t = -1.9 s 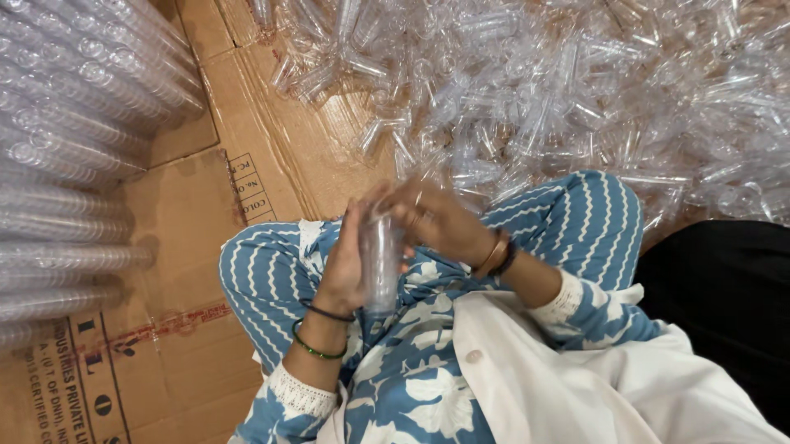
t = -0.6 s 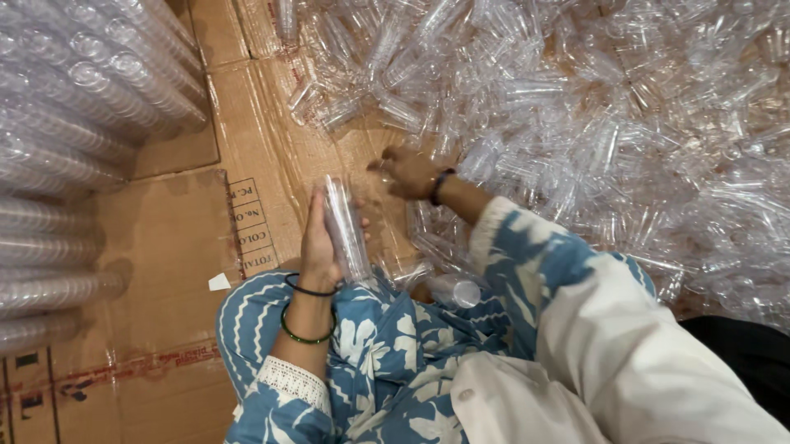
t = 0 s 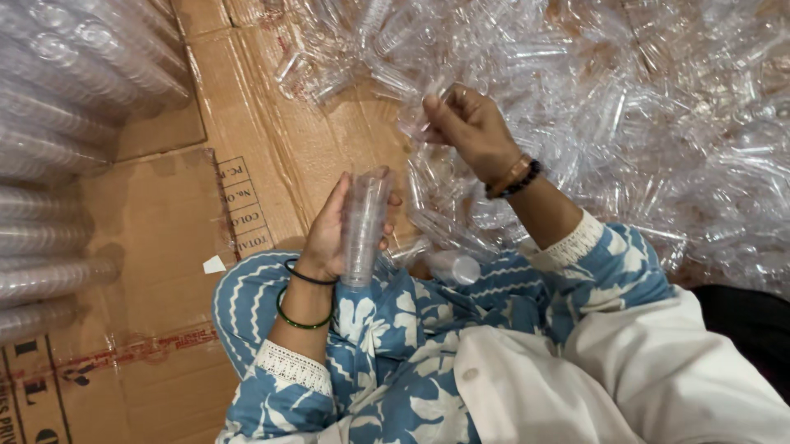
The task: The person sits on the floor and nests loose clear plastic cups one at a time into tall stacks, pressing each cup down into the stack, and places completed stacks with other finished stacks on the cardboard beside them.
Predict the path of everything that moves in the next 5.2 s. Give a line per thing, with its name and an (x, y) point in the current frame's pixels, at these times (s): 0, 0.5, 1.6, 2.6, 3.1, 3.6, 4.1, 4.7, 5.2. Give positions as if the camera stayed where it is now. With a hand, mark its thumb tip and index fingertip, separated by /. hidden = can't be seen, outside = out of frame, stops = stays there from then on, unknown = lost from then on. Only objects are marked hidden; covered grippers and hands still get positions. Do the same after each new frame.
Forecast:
stack of clear plastic cups: (364, 229) (389, 248) (337, 269) (346, 268) (348, 278) (422, 298) (347, 256) (410, 235) (460, 179)
clear plastic cup: (423, 113) (432, 140) hidden hidden hidden hidden hidden hidden hidden
clear plastic cup: hidden hidden hidden hidden (367, 154) (449, 250) hidden hidden hidden
left hand: (343, 177)/(386, 174) (370, 205)/(393, 175) (296, 228)/(335, 206) (320, 229)/(322, 197) (318, 234)/(349, 211) (426, 316)/(414, 261) (311, 229)/(313, 198) (331, 195)/(316, 137) (427, 266)/(412, 220)
right hand: (417, 122)/(414, 121) (457, 132)/(437, 114) (439, 269)/(431, 245) (360, 195)/(354, 203) (394, 149)/(389, 166) (462, 277)/(460, 251) (517, 210)/(517, 161) (447, 264)/(423, 204) (510, 192)/(507, 146)

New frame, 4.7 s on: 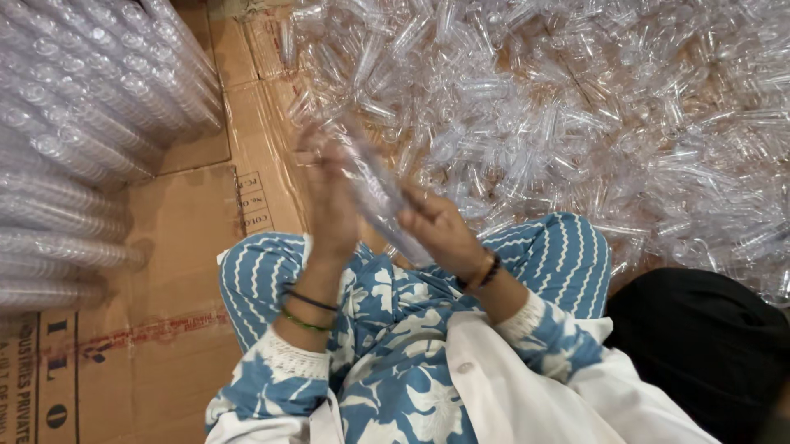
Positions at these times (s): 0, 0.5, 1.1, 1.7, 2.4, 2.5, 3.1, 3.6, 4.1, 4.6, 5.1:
stack of clear plastic cups: (377, 191) (415, 154) (420, 214) (327, 152) (341, 172) (341, 176) (396, 228) (399, 266) (403, 261) (393, 256) (390, 251)
left hand: (314, 145)/(307, 114) (394, 224)/(384, 196) (380, 258)/(361, 216) (348, 169)/(356, 150) (299, 161)/(357, 156) (303, 165)/(360, 164) (372, 194)/(421, 197) (388, 225)/(421, 231) (395, 225)/(424, 235) (375, 208)/(421, 231) (361, 201)/(416, 219)
right hand: (406, 215)/(391, 179) (450, 157)/(447, 128) (489, 206)/(489, 192) (389, 206)/(385, 173) (376, 265)/(386, 237) (382, 272)/(386, 248) (445, 173)/(434, 145) (454, 227)/(450, 209) (458, 228)/(454, 209) (430, 244)/(442, 202) (419, 254)/(444, 199)

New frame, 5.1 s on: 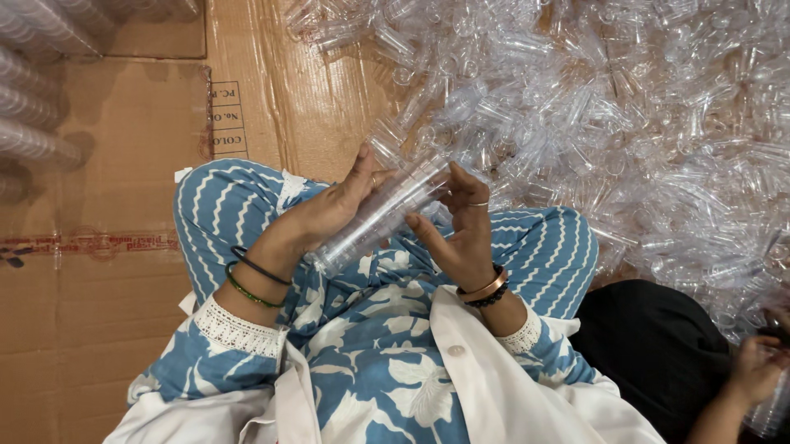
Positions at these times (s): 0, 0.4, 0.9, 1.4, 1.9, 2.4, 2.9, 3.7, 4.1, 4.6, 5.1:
stack of clear plastic cups: (380, 212) (356, 270) (333, 211) (155, 180) (14, 157) hidden hidden hidden hidden hidden hidden
stack of clear plastic cups: hidden hidden hidden hidden hidden hidden hidden (387, 194) (344, 204) (387, 162) (387, 135)
left hand: (360, 149)/(414, 182) (368, 224)/(380, 182) (330, 153)/(366, 157) (92, 155)/(139, 143) outside/(23, 161) (178, 150)/(168, 143) (379, 179)/(390, 159) (369, 147)/(407, 149) (343, 173)/(351, 164) (400, 157)/(402, 149) (405, 147)/(397, 109)
right hand: (411, 222)/(452, 167) (380, 271)/(404, 207) (421, 120)/(429, 103) (424, 102)/(416, 63) (450, 136)/(458, 116) (382, 169)/(381, 134) (405, 165)/(411, 152) (433, 178)/(420, 165) (445, 202)/(444, 183) (444, 125)/(468, 87) (492, 114)/(488, 101)

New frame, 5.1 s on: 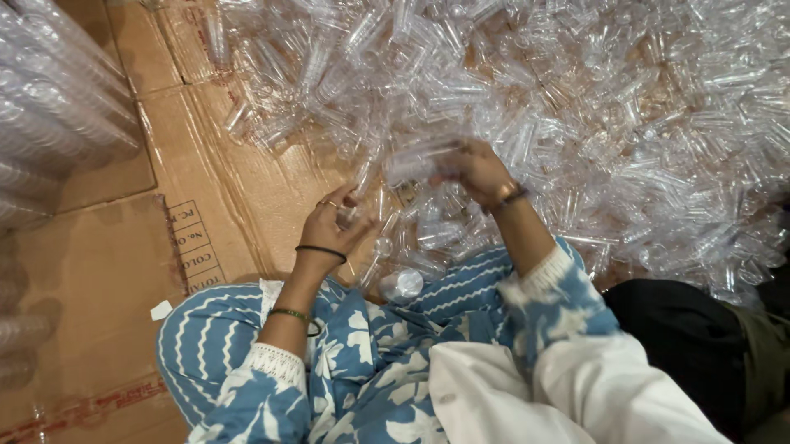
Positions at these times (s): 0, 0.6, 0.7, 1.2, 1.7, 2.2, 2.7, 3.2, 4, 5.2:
stack of clear plastic cups: (352, 212) (400, 282) (399, 292) (380, 310) (370, 314) (370, 334) (313, 235) (355, 265) (302, 274) (303, 288)
short stack of clear cups: (422, 160) (428, 227) (424, 237) hidden hidden hidden hidden hidden hidden hidden
left hand: (372, 219)/(355, 185) (393, 275)/(396, 261) (394, 283)/(400, 267) (362, 280)/(400, 279) (350, 284)/(394, 279) (357, 311)/(368, 267) (283, 185)/(327, 183) (333, 209)/(372, 216) (268, 227)/(310, 212) (267, 245)/(303, 230)
right hand: (445, 161)/(438, 148) (456, 238)/(447, 214) (448, 250)/(445, 232) (426, 259)/(411, 239) (420, 257)/(405, 256) (401, 299)/(393, 295) (408, 151)/(403, 131) (385, 196)/(373, 204) (384, 168)/(386, 168) (409, 295)/(402, 267)

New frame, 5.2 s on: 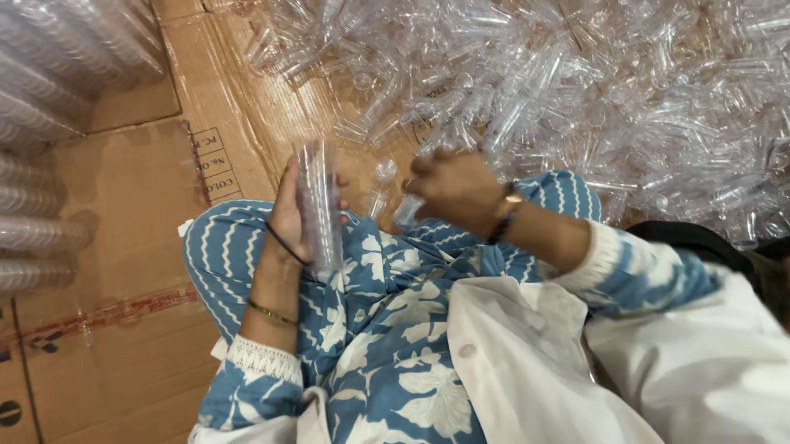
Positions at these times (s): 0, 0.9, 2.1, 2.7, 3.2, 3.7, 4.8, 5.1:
stack of clear plastic cups: (320, 210) (333, 183) (394, 246) (306, 112) (246, 121) (301, 138) (258, 80) (235, 98)
clear plastic cup: hidden hidden hidden hidden (456, 191) (460, 46) hidden hidden
left hand: (286, 163)/(321, 153) (320, 141)/(315, 114) (345, 218)/(396, 235) (278, 125)/(324, 104) (183, 114)/(273, 72) (252, 125)/(319, 110) (190, 86)/(283, 59) (155, 81)/(251, 33)
right hand: (422, 218)/(416, 191) (359, 106)/(350, 115) (422, 189)/(421, 184) (362, 225)/(368, 142) (473, 170)/(438, 148) (478, 60)/(482, 33) (339, 206)/(340, 125) (429, 143)/(426, 141)

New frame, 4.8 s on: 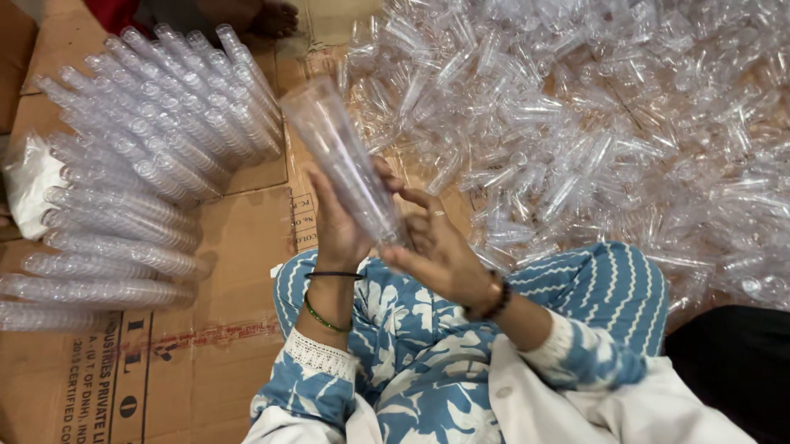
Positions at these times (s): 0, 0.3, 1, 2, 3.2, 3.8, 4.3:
stack of clear plastic cups: (346, 166) (329, 179) (423, 238) (455, 255) (462, 250) (224, 329) (111, 327)
left hand: (301, 171)/(364, 152) (281, 168)/(345, 136) (388, 206)/(431, 221) (415, 253)/(439, 263) (426, 262)/(445, 257) (264, 311)/(221, 312) (151, 314)/(108, 335)
right hand: (395, 262)/(401, 198) (473, 215)/(472, 213) (467, 179)/(462, 174) (519, 237)/(521, 213) (473, 270)/(526, 203) (355, 291)/(344, 238) (467, 243)/(461, 215)

